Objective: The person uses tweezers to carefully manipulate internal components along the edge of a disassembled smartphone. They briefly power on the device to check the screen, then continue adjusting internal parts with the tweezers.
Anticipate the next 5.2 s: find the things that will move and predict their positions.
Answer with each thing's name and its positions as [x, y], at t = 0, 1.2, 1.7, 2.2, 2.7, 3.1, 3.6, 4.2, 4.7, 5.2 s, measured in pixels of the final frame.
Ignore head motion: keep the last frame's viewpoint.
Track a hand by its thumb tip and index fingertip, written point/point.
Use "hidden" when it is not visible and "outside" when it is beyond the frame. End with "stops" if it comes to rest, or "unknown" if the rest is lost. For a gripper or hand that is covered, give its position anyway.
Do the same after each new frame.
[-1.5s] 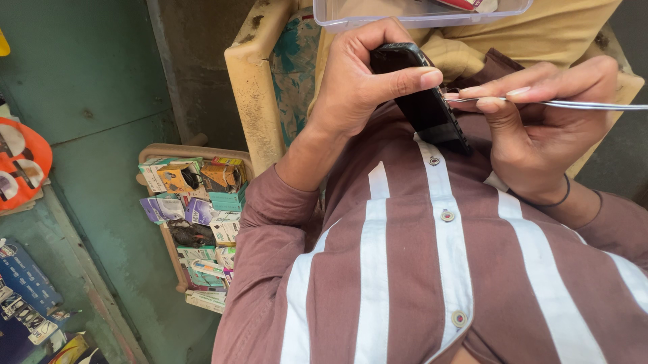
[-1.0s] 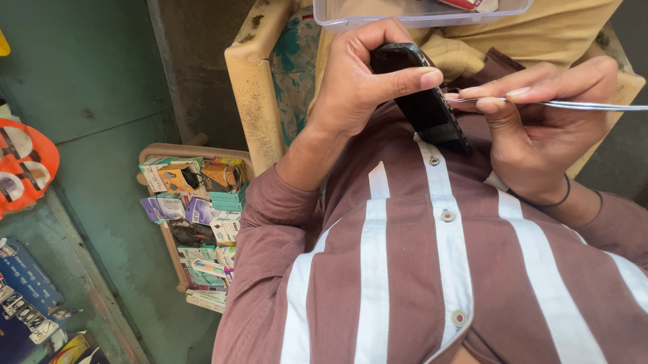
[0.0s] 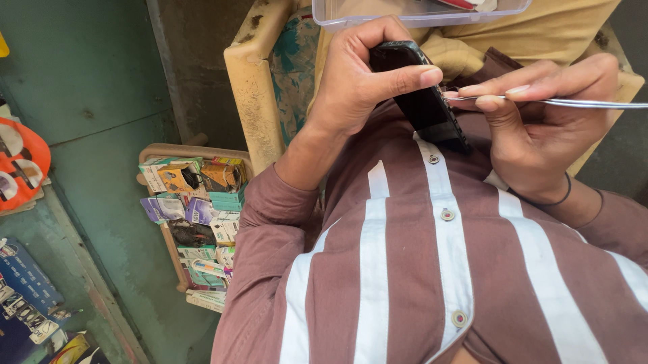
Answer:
black disassembled smartphone: [421, 99] [422, 98] [422, 99] [421, 101] [422, 101] [423, 101] [404, 121] [407, 144] stops
metal tweezers: [555, 101] [560, 98] [561, 97] [558, 101] [558, 103] [558, 104] [571, 98] [514, 125] [507, 131] [507, 133]
left hand: [434, 76]/[409, 66] [433, 77]/[411, 65] [434, 77]/[411, 64] [433, 79]/[408, 66] [433, 78]/[411, 67] [436, 79]/[413, 67] [377, 107]/[380, 82] [363, 148]/[376, 116] [366, 154]/[378, 122] [368, 157]/[382, 125]
right hand: [488, 89]/[534, 86] [496, 86]/[539, 82] [497, 85]/[542, 84] [493, 86]/[537, 85] [491, 90]/[537, 88] [491, 93]/[538, 84] [506, 103]/[543, 70] [447, 121]/[472, 108] [433, 123]/[455, 121] [434, 126]/[455, 122]

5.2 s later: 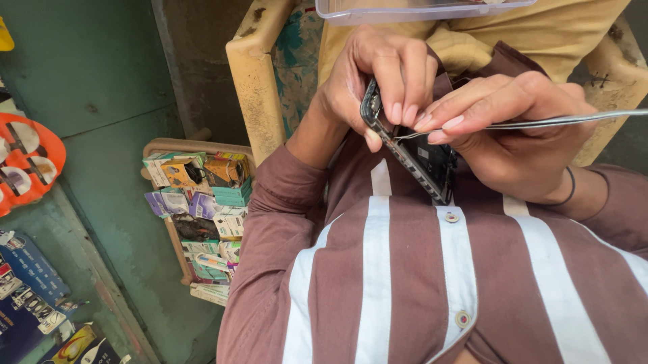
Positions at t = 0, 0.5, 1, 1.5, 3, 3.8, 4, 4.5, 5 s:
black disassembled smartphone: [413, 142] [421, 129] [434, 115] stops
metal tweezers: [518, 125] [541, 82] [561, 139] [564, 144] [560, 145] stops
left hand: [373, 150]/[387, 117] [396, 129]/[402, 87] [426, 108]/[424, 69] stops
right hand: [442, 118]/[463, 114] [471, 96]/[505, 78] [498, 125]/[516, 119] [502, 125]/[517, 119] [491, 127]/[513, 119] stops

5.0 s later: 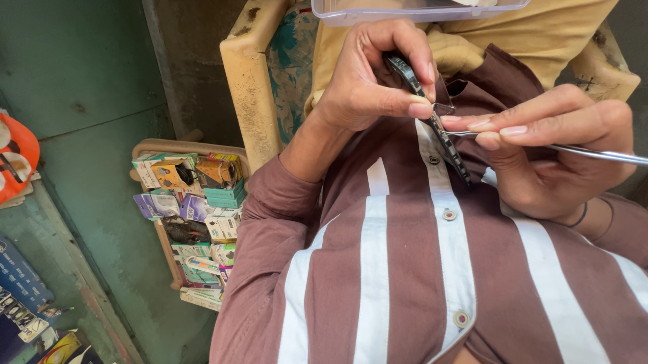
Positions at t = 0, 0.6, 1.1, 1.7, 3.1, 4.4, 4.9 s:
right hand: [482, 129]/[508, 120] [480, 128]/[508, 120] [494, 129]/[521, 114] [497, 128]/[529, 111] [492, 130]/[506, 127] [493, 129]/[514, 121] [490, 129]/[512, 122]

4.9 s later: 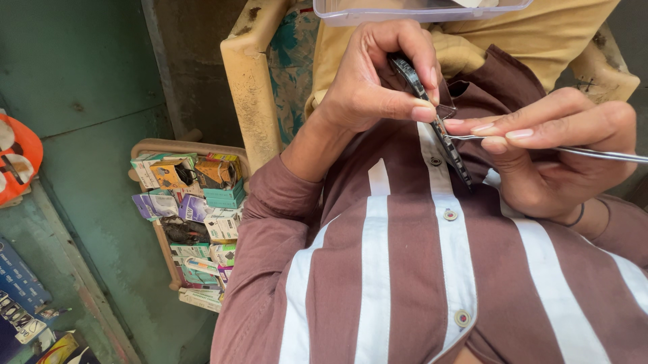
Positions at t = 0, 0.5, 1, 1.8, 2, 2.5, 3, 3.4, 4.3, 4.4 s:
black disassembled smartphone: [433, 122] [434, 122] [434, 123] [435, 124] [434, 125] [432, 122] [414, 139] stops
metal tweezers: [556, 148] [556, 148] [556, 148] [559, 145] [557, 145] [566, 129] [582, 110] [496, 121] [492, 143] [488, 146]
left hand: [431, 116]/[421, 81] [431, 116]/[423, 81] [432, 116]/[424, 81] [431, 117]/[423, 82] [431, 118]/[423, 83] [423, 114]/[419, 79] [370, 140]/[373, 112] [368, 145]/[373, 123] [378, 143]/[382, 122] [378, 143]/[383, 123]
right hand: [491, 133]/[513, 126] [493, 132]/[514, 125] [493, 132]/[514, 125] [501, 131]/[519, 125] [504, 132]/[525, 123] [520, 128]/[537, 111] [538, 110]/[515, 111] [429, 111]/[435, 93] [428, 115]/[427, 100] [427, 115]/[426, 101]

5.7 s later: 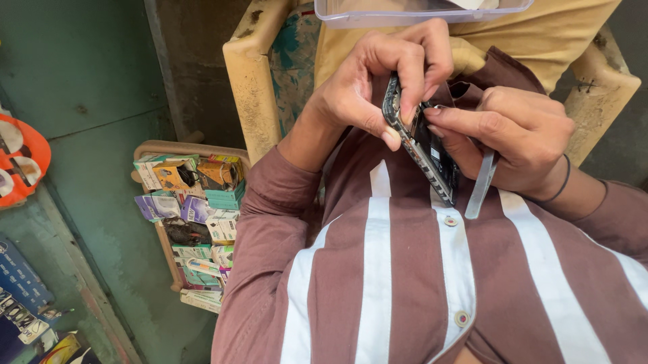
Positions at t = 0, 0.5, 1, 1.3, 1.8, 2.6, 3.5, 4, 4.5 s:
black disassembled smartphone: [420, 141] [421, 141] [425, 141] [427, 139] [433, 129] [445, 121] stops
metal tweezers: [488, 162] [488, 163] [601, 114] [574, 126] [584, 148] [565, 160] [573, 146] [572, 155] [575, 153]
left hand: [393, 149]/[401, 116] [395, 152]/[403, 118] [401, 155]/[410, 120] [408, 149]/[415, 116] [427, 126]/[419, 98] [443, 108]/[430, 86] [449, 101]/[435, 84] stops
right hand: [436, 120]/[438, 111] [434, 123]/[436, 112] [644, 109]/[555, 86] [533, 145]/[524, 120] [599, 168]/[541, 138] [525, 154]/[535, 133] [513, 131]/[545, 115] [508, 137]/[525, 134] [513, 135]/[532, 134]

